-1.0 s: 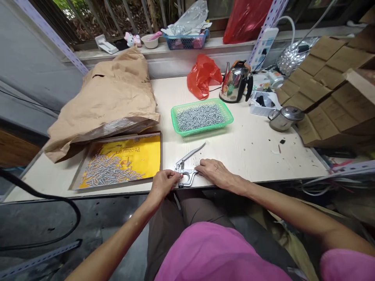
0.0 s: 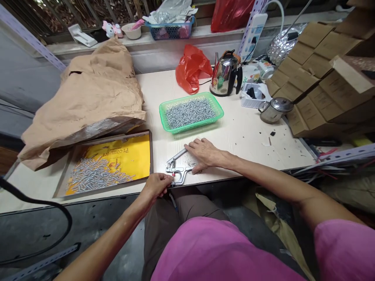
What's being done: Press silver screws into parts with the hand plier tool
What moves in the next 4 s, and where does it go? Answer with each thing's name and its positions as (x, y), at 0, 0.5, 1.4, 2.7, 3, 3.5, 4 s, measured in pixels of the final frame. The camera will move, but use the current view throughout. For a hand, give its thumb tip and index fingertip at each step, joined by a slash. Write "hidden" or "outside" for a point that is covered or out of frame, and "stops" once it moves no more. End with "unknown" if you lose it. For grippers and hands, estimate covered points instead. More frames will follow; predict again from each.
silver hand pliers: (179, 168) (183, 165) (188, 162) (157, 172) (137, 185) (119, 185) (119, 185)
left hand: (176, 177)/(171, 184) (185, 172)/(183, 158) (191, 168)/(189, 165) (208, 196)/(201, 182) (170, 175)/(172, 168) (115, 172)/(119, 172) (123, 172)/(123, 174)
right hand: (192, 173)/(186, 149) (192, 171)/(192, 159) (192, 167)/(195, 164) (169, 179)/(172, 181) (144, 144)/(143, 145) (152, 146)/(149, 143) (117, 169)/(119, 172)

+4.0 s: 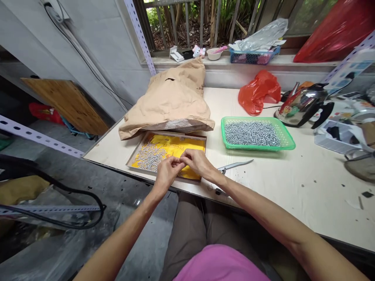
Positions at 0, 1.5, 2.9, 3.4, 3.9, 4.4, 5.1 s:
silver hand pliers: (226, 173) (253, 181) (267, 183) (262, 182) (275, 183) (258, 181) (277, 185)
small silver screw: (179, 161) (226, 183) (227, 189) (228, 190) (227, 190) (227, 189) hidden
left hand: (186, 163)/(184, 164) (232, 180)/(223, 182) (232, 193)/(224, 192) (237, 192)/(224, 193) (233, 191)/(224, 192) (232, 191)/(224, 192) (240, 190)/(241, 180)
right hand: (182, 159)/(182, 161) (252, 186)/(248, 188) (235, 191)/(229, 191) (234, 190)/(226, 188) (243, 184)/(237, 169) (246, 191)/(241, 161) (247, 189)/(248, 174)

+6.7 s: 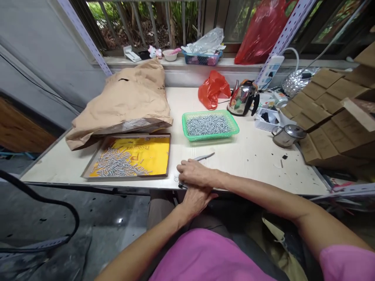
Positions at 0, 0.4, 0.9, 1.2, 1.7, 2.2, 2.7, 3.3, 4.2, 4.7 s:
silver hand pliers: (190, 169) (189, 172) (188, 168) (191, 168) (192, 169) (193, 167) (193, 167) (193, 168) (193, 169) (202, 171)
left hand: (216, 196)/(215, 184) (218, 194)/(218, 181) (164, 153)/(169, 153) (168, 155)/(168, 159) (163, 156)/(162, 161) (188, 171)/(184, 176) (192, 174)/(186, 180) (192, 178)/(185, 183) (188, 176)/(185, 183) (203, 181)/(200, 165)
right hand: (185, 179)/(186, 180) (183, 140)/(178, 141) (203, 167)/(197, 166) (204, 177)/(200, 175) (208, 175)/(203, 175) (209, 174)/(205, 174) (209, 174)/(205, 174) (207, 175)/(204, 174) (208, 177)/(206, 163) (208, 178)/(203, 164)

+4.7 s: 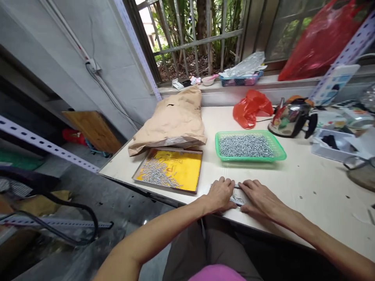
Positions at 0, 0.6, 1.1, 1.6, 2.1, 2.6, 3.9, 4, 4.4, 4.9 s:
silver hand pliers: (236, 195) (235, 199) (224, 190) (218, 191) (219, 195) (220, 189) (226, 189) stops
left hand: (237, 207)/(234, 187) (239, 204)/(234, 197) (250, 223)/(249, 206) (256, 246)/(251, 216) (208, 190)/(211, 185) (181, 172)/(182, 174) (222, 201)/(214, 204) stops
right hand: (243, 205)/(238, 187) (240, 200)/(242, 200) (241, 178)/(243, 180) (213, 203)/(213, 205) (225, 152)/(221, 150) (229, 196)/(226, 191) (246, 201)/(243, 203) (246, 201)/(243, 203) (241, 202)/(240, 180) (241, 204)/(238, 180)

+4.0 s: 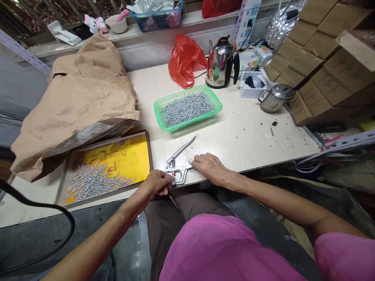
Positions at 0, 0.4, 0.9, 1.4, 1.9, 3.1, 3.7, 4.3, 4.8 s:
silver hand pliers: (179, 165) (179, 165) (178, 167) (183, 164) (192, 160) (176, 169) (173, 173) (172, 171) (175, 168)
left hand: (180, 178)/(170, 186) (180, 178)/(172, 185) (180, 177)/(172, 186) (184, 173)/(183, 166) (192, 168)/(192, 156) (196, 176)/(201, 173) (195, 177)/(200, 173) (105, 175)/(105, 180) (105, 175)/(103, 180)
right hand: (198, 166)/(196, 169) (194, 170)/(188, 150) (195, 171)/(188, 150) (195, 169)/(191, 156) (199, 168)/(197, 157) (189, 146)/(189, 147) (158, 176)/(158, 178) (180, 145)/(180, 145) (190, 170)/(190, 170)

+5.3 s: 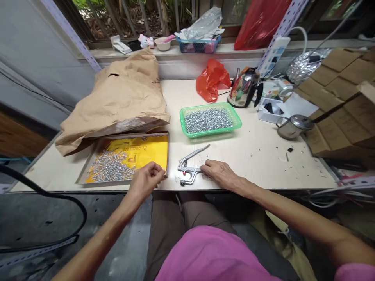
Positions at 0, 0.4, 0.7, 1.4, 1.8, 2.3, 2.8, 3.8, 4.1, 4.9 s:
silver hand pliers: (190, 167) (192, 169) (193, 167) (193, 167) (192, 168) (192, 169) (192, 169) (206, 167) (208, 172) (192, 171)
small silver screw: (165, 174) (183, 176) (187, 178) (188, 180) (189, 180) (188, 180) (188, 181) hidden hidden hidden
left hand: (165, 171)/(161, 174) (185, 177)/(182, 180) (189, 176)/(186, 180) (193, 180)/(185, 186) (194, 179)/(186, 185) (194, 179)/(184, 186) (191, 179)/(185, 187) (206, 172)/(203, 168) (207, 176)/(203, 173) (219, 188)/(218, 173)
right hand: (207, 172)/(205, 173) (208, 170)/(206, 171) (208, 170)/(206, 171) (206, 174)/(204, 165) (205, 175)/(195, 151) (203, 174)/(200, 154) (202, 173)/(203, 159) (210, 171)/(210, 168) (210, 173)/(213, 173) (207, 159)/(203, 156)

